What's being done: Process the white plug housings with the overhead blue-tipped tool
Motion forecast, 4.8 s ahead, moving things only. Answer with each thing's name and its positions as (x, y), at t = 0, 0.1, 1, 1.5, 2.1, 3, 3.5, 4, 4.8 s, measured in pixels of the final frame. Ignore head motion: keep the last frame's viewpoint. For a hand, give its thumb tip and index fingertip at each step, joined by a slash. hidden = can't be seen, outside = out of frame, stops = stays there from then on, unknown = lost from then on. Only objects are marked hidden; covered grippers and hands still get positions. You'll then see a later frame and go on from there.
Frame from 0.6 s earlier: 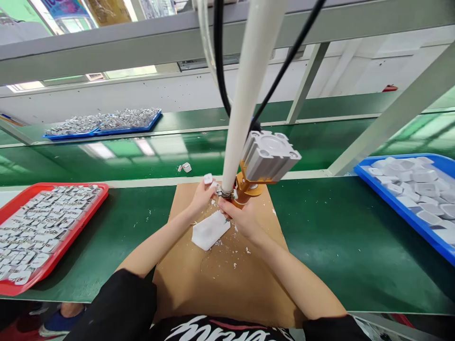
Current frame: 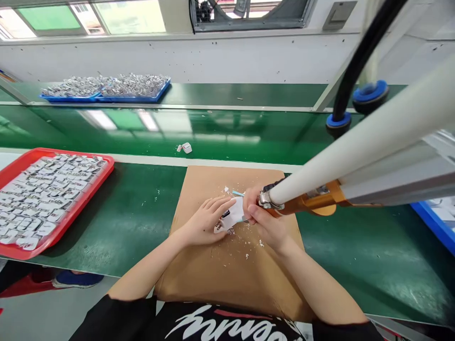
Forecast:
orange pneumatic tool with blue tip: (295, 202) (295, 202) (285, 205) (278, 205) (274, 206) (275, 205) (276, 201) (277, 201) (280, 195)
left hand: (227, 228)/(236, 207) (231, 226)/(235, 207) (233, 225)/(236, 214) (234, 226)/(239, 211) (235, 228)/(238, 213) (233, 226)/(237, 213) (228, 224)/(233, 214) (229, 224)/(233, 215) (225, 217)/(229, 207)
right hand: (247, 203)/(253, 210) (248, 202)/(253, 210) (247, 203)/(253, 210) (247, 205)/(253, 211) (246, 206)/(254, 213) (245, 206)/(251, 212) (247, 203)/(256, 210) (247, 202)/(259, 210) (251, 194)/(257, 203)

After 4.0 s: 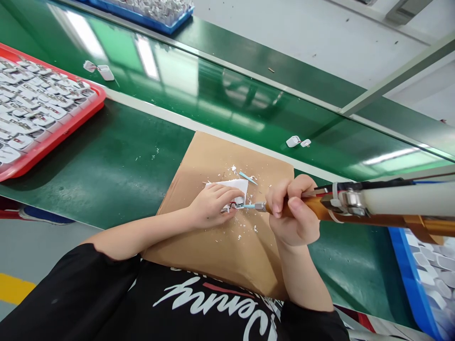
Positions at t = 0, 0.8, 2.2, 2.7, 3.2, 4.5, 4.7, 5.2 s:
orange pneumatic tool with blue tip: (331, 205) (331, 198) (338, 190) (335, 199) (326, 207) stops
white plug housing: (238, 201) (234, 193) (226, 117) stops
white plug housing: hidden hidden (267, 142) (241, 184) (235, 203) (235, 207) stops
left hand: (233, 205)/(242, 198) (229, 197)/(237, 188) (254, 140)/(259, 141) (227, 184)/(228, 184) (233, 200)/(246, 191) (239, 206)/(244, 194) (239, 206)/(246, 195) (236, 204)/(246, 195)
right hand: (289, 195)/(293, 206) (289, 186)/(291, 197) (291, 183)/(292, 196) (290, 187)/(289, 198) (286, 193)/(288, 201) (288, 191)/(291, 203) (287, 190)/(290, 203) (289, 190)/(286, 200)

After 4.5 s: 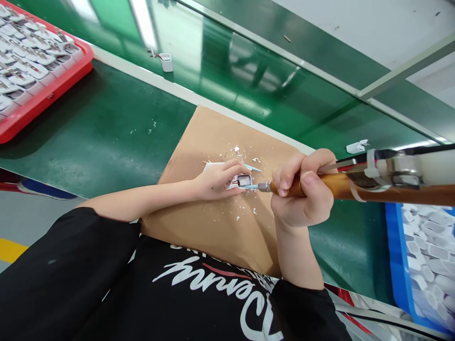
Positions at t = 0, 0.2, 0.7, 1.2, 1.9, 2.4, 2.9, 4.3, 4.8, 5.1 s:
orange pneumatic tool with blue tip: (348, 185) (349, 185) (350, 184) (352, 182) (352, 182) (353, 182) (353, 183) (367, 178) (356, 183) (358, 184)
white plug housing: (243, 180) (243, 181) (243, 181) (244, 184) (249, 184) (250, 184) (251, 183) (268, 77) stops
white plug housing: (355, 148) (355, 148) (355, 148) (355, 148) (355, 148) (355, 148) (355, 148) (283, 101) (250, 169) (252, 176)
left hand: (242, 187)/(248, 176) (242, 187)/(250, 176) (239, 185)/(250, 176) (240, 184)/(249, 174) (238, 185)/(250, 174) (238, 186)/(250, 176) (236, 184)/(247, 176) (284, 108)/(284, 98) (234, 175)/(244, 164) (241, 184)/(249, 173)

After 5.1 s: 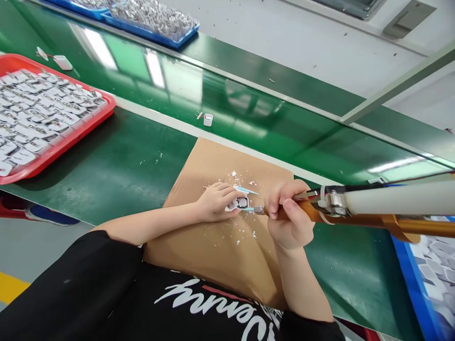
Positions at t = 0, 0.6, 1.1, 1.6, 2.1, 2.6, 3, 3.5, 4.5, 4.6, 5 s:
orange pneumatic tool with blue tip: (323, 209) (323, 209) (323, 210) (323, 210) (323, 210) (322, 209) (323, 208) (323, 208) (320, 197) (310, 192) (301, 194)
white plug housing: (242, 203) (240, 202) (242, 203) (242, 202) (241, 202) (240, 202) (240, 202) (241, 202) (215, 131) (213, 128) (211, 121)
right hand: (283, 198)/(283, 207) (283, 196)/(282, 206) (283, 198)/(286, 210) (284, 196)/(288, 209) (283, 197)/(287, 209) (284, 195)/(285, 207) (286, 193)/(287, 207) (287, 193)/(288, 208) (277, 197)/(273, 205) (275, 197)/(273, 209) (272, 200)/(275, 206)

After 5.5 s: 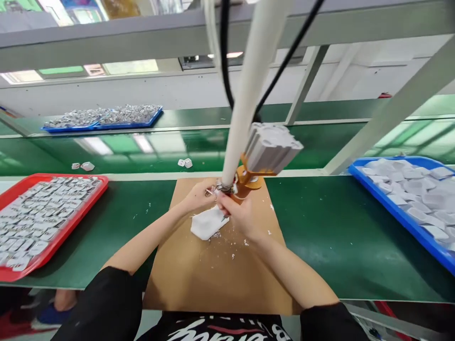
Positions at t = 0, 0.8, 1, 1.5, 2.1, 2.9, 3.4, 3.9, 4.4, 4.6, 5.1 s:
orange pneumatic tool with blue tip: (243, 182) (235, 195) (227, 200) (221, 201) stops
white plug housing: (212, 191) (186, 220) (182, 222) (170, 222) (166, 223) (167, 223) (170, 224) stops
left hand: (219, 195)/(221, 191) (210, 225)/(218, 213) (212, 230)/(221, 217) (210, 228)/(216, 215) (210, 228)/(215, 215) (210, 228)/(215, 215) (210, 229)/(216, 216) (209, 230)/(215, 216) (208, 228)/(212, 219) stops
right hand: (217, 194)/(223, 202) (212, 198)/(216, 207) (209, 201)/(215, 208) (206, 199)/(214, 208) (205, 199)/(218, 210) (208, 203)/(221, 210) (208, 201)/(219, 209) (208, 199)/(215, 207) (207, 197)/(220, 205) stops

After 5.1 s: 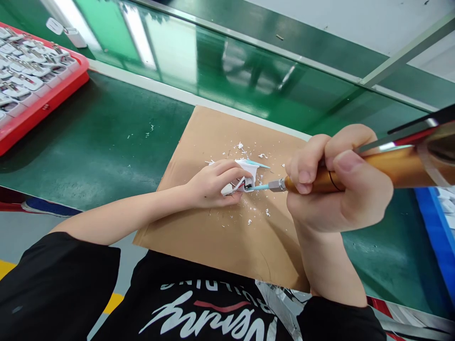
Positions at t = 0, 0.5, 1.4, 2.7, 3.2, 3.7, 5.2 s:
orange pneumatic tool with blue tip: (400, 167) (410, 164) (454, 130) (372, 124) (350, 145) (421, 142) (400, 173)
white plug housing: (245, 184) (247, 164) (234, 65) stops
white plug housing: hidden hidden hidden (422, 143) (289, 159) (241, 164) (247, 185)
flat white pad: (243, 170) (243, 170) (237, 182) hidden (234, 193) stops
left hand: (239, 187)/(251, 180) (232, 165)/(240, 155) (236, 171)/(240, 166) unknown
right hand: (333, 145)/(338, 169) (330, 142)/(329, 168) (333, 138)/(327, 165) (322, 150)/(322, 171) (313, 165)/(306, 182) (320, 147)/(315, 164) (324, 147)/(333, 176)

